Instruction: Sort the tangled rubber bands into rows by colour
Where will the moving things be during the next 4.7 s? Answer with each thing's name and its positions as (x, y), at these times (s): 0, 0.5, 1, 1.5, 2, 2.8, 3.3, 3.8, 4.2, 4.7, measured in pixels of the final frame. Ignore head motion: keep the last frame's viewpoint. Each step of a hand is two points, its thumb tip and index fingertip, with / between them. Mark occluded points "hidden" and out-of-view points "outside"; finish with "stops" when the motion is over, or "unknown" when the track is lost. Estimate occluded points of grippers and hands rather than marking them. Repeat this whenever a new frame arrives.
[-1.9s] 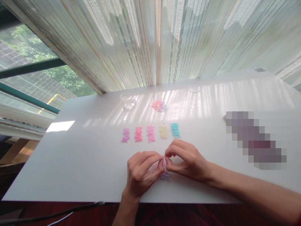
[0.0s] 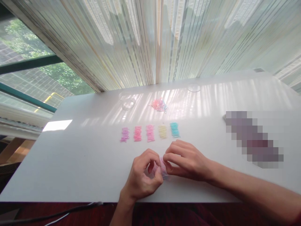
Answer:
purple-pink rubber band: (162, 163) (161, 157) (163, 159) (160, 157) (162, 156) (159, 158) (159, 156) (159, 151) (160, 142) (156, 131)
left hand: (157, 168)/(160, 168) (159, 159)/(161, 159) (157, 161)/(159, 159) (157, 160)/(161, 155) (159, 164)/(159, 154) (157, 159)/(158, 154) (154, 158)/(156, 153) (154, 156)/(156, 154) (155, 145)/(159, 144) (157, 130)/(160, 130)
right hand: (164, 161)/(168, 165) (165, 155)/(164, 159) (166, 156)/(168, 160) (165, 158)/(162, 158) (166, 156)/(167, 160) (164, 161)/(161, 160) (163, 155)/(162, 156) (165, 152)/(162, 152) (169, 142)/(169, 145) (169, 157)/(174, 161)

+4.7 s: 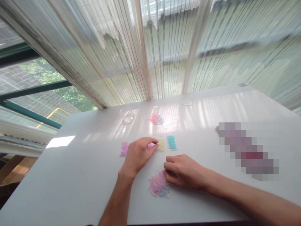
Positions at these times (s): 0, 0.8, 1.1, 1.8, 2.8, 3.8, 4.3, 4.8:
purple-pink rubber band: (154, 144) (149, 148) (154, 143) (149, 140) (123, 151) (122, 153) (122, 153) hidden
left hand: (155, 143)/(157, 143) (150, 155)/(152, 153) (156, 143)/(156, 143) (148, 139)/(148, 141) (120, 153)/(122, 153) (115, 156)/(115, 152) (116, 154)/(118, 150) (149, 178)/(154, 176)
right hand: (167, 171)/(172, 175) (169, 164)/(165, 168) (169, 166)/(167, 169) (166, 159)/(163, 158) (166, 158)/(164, 159) (166, 160)/(164, 161) (166, 159)/(166, 163) (167, 175)/(161, 174)

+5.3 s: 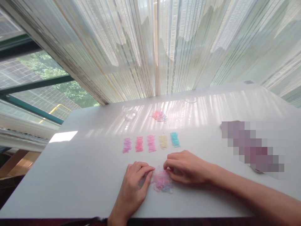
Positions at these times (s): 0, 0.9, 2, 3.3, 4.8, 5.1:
light pink rubber band: hidden hidden (161, 171) (160, 172) (161, 163) (160, 163)
left hand: (149, 174)/(155, 173) (150, 176)/(154, 177) (156, 175)/(159, 174) (156, 173)/(158, 176) (157, 164)/(158, 165) (156, 164)/(157, 165)
right hand: (170, 172)/(168, 174) (169, 172)/(164, 173) (165, 171)/(163, 172) (165, 171)/(165, 174) (167, 162)/(165, 165) (166, 162)/(163, 163)

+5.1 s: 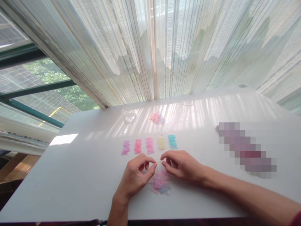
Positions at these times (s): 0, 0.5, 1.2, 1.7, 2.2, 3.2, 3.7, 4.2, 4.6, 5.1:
light pink rubber band: (158, 163) (154, 158) (156, 137) (151, 138) (151, 138) hidden hidden hidden hidden hidden
coral pink rubber band: hidden hidden hidden hidden (153, 179) (144, 175) (140, 175) (136, 175) stops
left hand: (154, 164)/(155, 165) (151, 158)/(151, 160) (154, 136)/(155, 137) (156, 138)/(158, 139) (148, 179)/(151, 176) (139, 178)/(141, 176) (143, 179)/(145, 176) (146, 193)/(149, 186) (149, 194)/(152, 196) (149, 188)/(152, 193)
right hand: (164, 163)/(162, 163) (164, 163)/(163, 166) (166, 164)/(164, 168) (166, 164)/(164, 168) (165, 164)/(163, 168) (165, 164)/(164, 169) (166, 164)/(164, 169) (165, 165)/(164, 169) (165, 166)/(163, 170) (162, 175)/(160, 173)

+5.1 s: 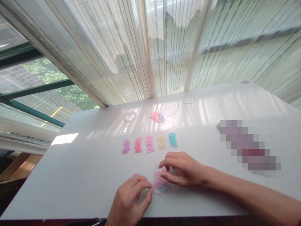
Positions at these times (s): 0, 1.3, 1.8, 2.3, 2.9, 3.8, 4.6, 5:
coral pink rubber band: (136, 174) (140, 175) (155, 172) (155, 171) (157, 170) (158, 165) stops
left hand: (149, 187)/(152, 192) (136, 175)/(138, 177) (151, 173)/(153, 175) (152, 172)/(154, 173) (154, 174)/(156, 173) (154, 168)/(156, 167) stops
right hand: (162, 174)/(160, 172) (163, 169)/(161, 173) (164, 168)/(162, 171) (162, 173)/(160, 171) (162, 169)/(161, 172) (163, 165)/(161, 167) stops

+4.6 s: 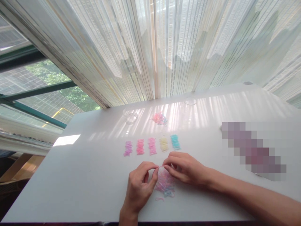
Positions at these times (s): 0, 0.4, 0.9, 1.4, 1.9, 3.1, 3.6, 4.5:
coral pink rubber band: (160, 167) (160, 168) (158, 167) (161, 168) (161, 167) (140, 154) stops
left hand: (155, 170)/(158, 169) (155, 171)/(158, 170) (153, 170)/(156, 170) (156, 171)/(159, 171) (157, 171)/(158, 169) (137, 156)/(138, 155) (137, 157)/(137, 155) (140, 155)/(138, 155)

